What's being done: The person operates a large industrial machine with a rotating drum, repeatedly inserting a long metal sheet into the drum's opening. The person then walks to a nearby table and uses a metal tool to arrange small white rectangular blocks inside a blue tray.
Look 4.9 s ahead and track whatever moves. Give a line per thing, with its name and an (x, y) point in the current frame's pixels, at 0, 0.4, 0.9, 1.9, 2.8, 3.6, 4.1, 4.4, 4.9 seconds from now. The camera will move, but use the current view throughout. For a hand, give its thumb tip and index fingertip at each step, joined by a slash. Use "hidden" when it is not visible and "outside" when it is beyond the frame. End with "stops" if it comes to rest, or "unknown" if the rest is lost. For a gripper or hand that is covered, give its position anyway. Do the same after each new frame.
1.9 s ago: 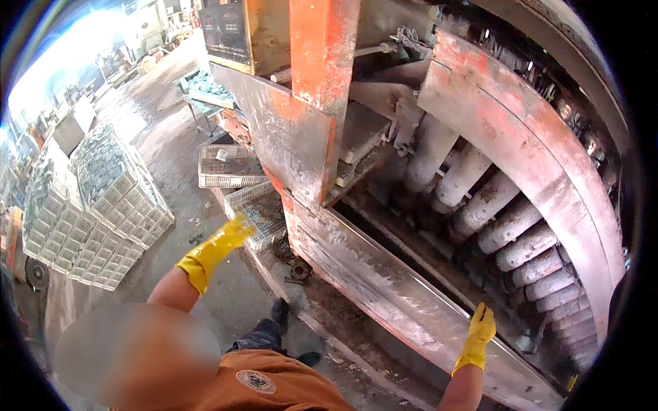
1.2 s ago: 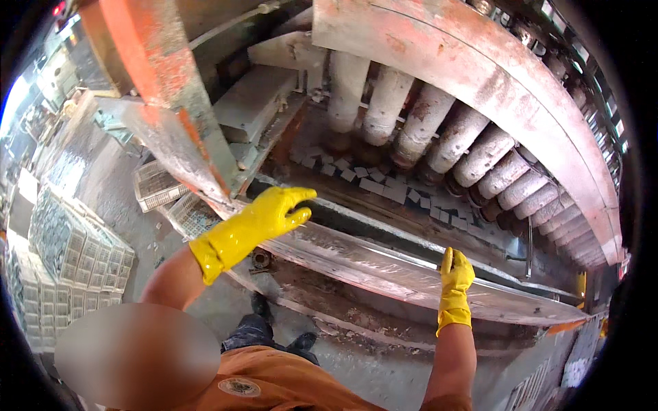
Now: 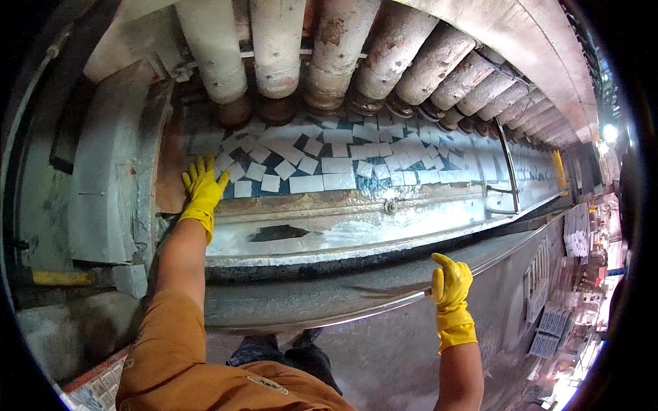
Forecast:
left hand: (226, 174)/(207, 155) (243, 188)/(225, 165) (197, 288)/(183, 270) (194, 225)/(192, 222) (188, 238)/(180, 237) (186, 235)/(174, 237) (168, 230)/(156, 237) (168, 230)/(150, 229) (173, 241)/(154, 239)
right hand: (434, 268)/(437, 255) (431, 272)/(435, 262) (426, 267)/(431, 259) (438, 217)/(446, 206) (455, 210)/(459, 206) (456, 198)/(457, 199) (455, 198)/(460, 195) (455, 197)/(461, 195) (457, 208)/(464, 205)

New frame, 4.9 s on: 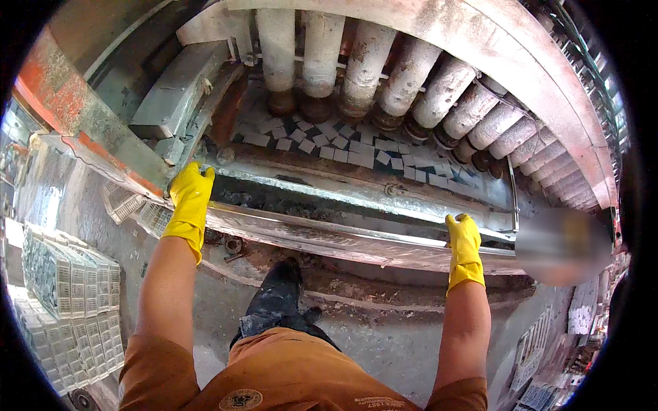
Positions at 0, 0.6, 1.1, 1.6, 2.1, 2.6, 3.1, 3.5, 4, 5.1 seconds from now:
left hand: (210, 169)/(196, 165) (210, 180)/(198, 175) (210, 183)/(198, 179) (206, 179)/(195, 176) (195, 165)/(184, 160) (214, 175)/(204, 167) (417, 247)/(421, 219) (424, 244)/(422, 211) (396, 235)/(396, 199) (514, 220)/(511, 206)
right hand: (449, 216)/(459, 220) (449, 228)/(458, 230) (446, 230)/(456, 232) (443, 227)/(454, 229) (439, 214)/(445, 219) (453, 207)/(457, 211) (452, 207)/(455, 207) (503, 245)/(517, 231) (546, 237)/(554, 231) (559, 246)/(560, 243)

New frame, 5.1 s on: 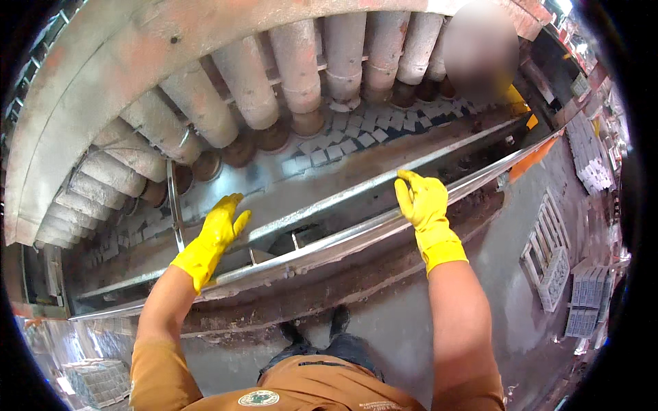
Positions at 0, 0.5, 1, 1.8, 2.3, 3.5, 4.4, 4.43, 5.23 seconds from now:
left hand: (245, 214)/(236, 195) (250, 180)/(237, 182) (239, 171)/(234, 173) (263, 181)/(259, 172) (261, 192)/(257, 173) (120, 267)/(115, 263) (99, 243)/(96, 245) (98, 243)/(95, 245) (107, 262)/(104, 265)
right hand: (397, 183)/(402, 173) (401, 190)/(406, 179) (401, 191)/(405, 180) (400, 191)/(404, 181) (399, 188)/(404, 178) (341, 163)/(360, 156) (332, 138)/(357, 133) (332, 138)/(356, 132) (349, 158)/(374, 153)

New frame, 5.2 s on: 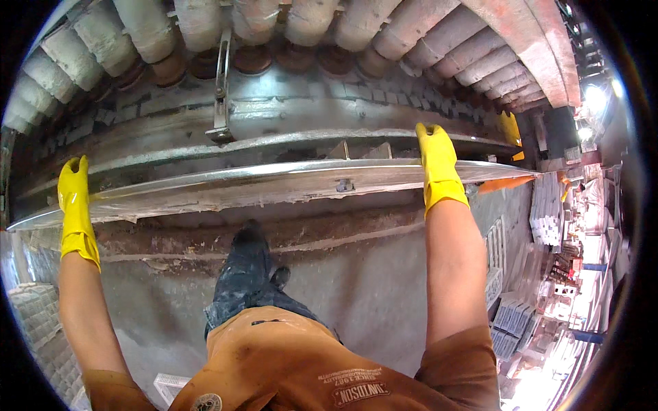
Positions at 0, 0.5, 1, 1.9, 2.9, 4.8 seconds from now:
left hand: (82, 157)/(75, 160) (83, 159)/(75, 162) (83, 166)/(76, 170) (85, 168)/(78, 172) (92, 169)/(82, 172) (51, 209)/(38, 192)
right hand: (419, 124)/(431, 128) (419, 128)/(430, 131) (419, 135)/(430, 137) (420, 139)/(431, 141) (421, 137)/(432, 138) (131, 132)/(139, 121)

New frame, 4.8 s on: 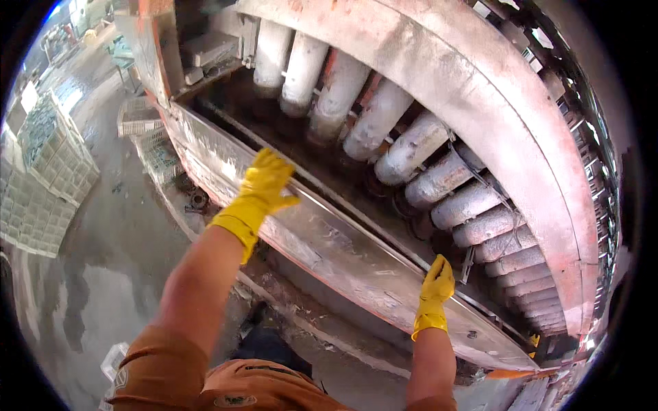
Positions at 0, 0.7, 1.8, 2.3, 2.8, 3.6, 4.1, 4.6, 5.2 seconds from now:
left hand: (293, 199)/(288, 164) (199, 162)/(199, 144) (214, 135)/(218, 122) (209, 141)/(211, 132) (209, 142)/(211, 135) (234, 143)/(243, 129) (274, 158)/(276, 144) (251, 136)/(257, 125) (237, 109)/(236, 102)
right hand: (437, 259)/(442, 256) (424, 275)/(427, 277) (378, 261)/(385, 272) (369, 274)/(380, 284) (366, 278)/(377, 286) (369, 267)/(378, 275) (375, 254)/(384, 263) (381, 244)/(390, 254) (392, 231)/(403, 241)

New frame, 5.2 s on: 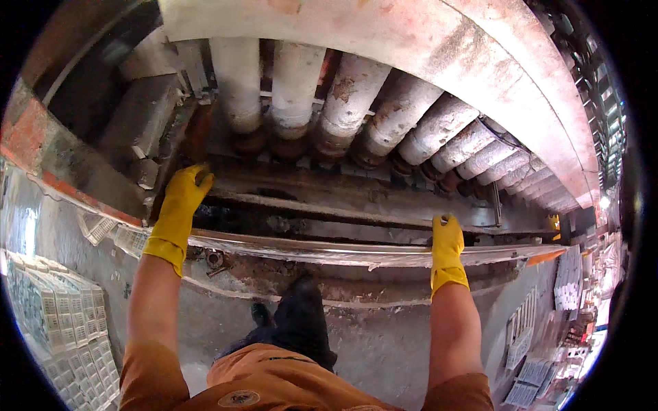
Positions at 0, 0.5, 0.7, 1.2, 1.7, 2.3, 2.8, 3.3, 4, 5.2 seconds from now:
left hand: (212, 177)/(203, 167) (219, 166)/(209, 165) (217, 172)/(207, 171) (214, 195)/(208, 194) (212, 198)/(209, 196) (208, 219)/(207, 217) (206, 227)/(204, 225) (207, 228)/(207, 225) (212, 224)/(208, 217) (213, 198)/(206, 191)
right hand: (437, 216)/(445, 216) (436, 204)/(445, 206) (434, 207)/(443, 209) (432, 227)/(441, 227) (429, 233)/(439, 233) (426, 252)/(431, 255) (426, 261)/(428, 266) (428, 264)/(430, 268) (435, 255)/(438, 258) (435, 232)/(444, 232)

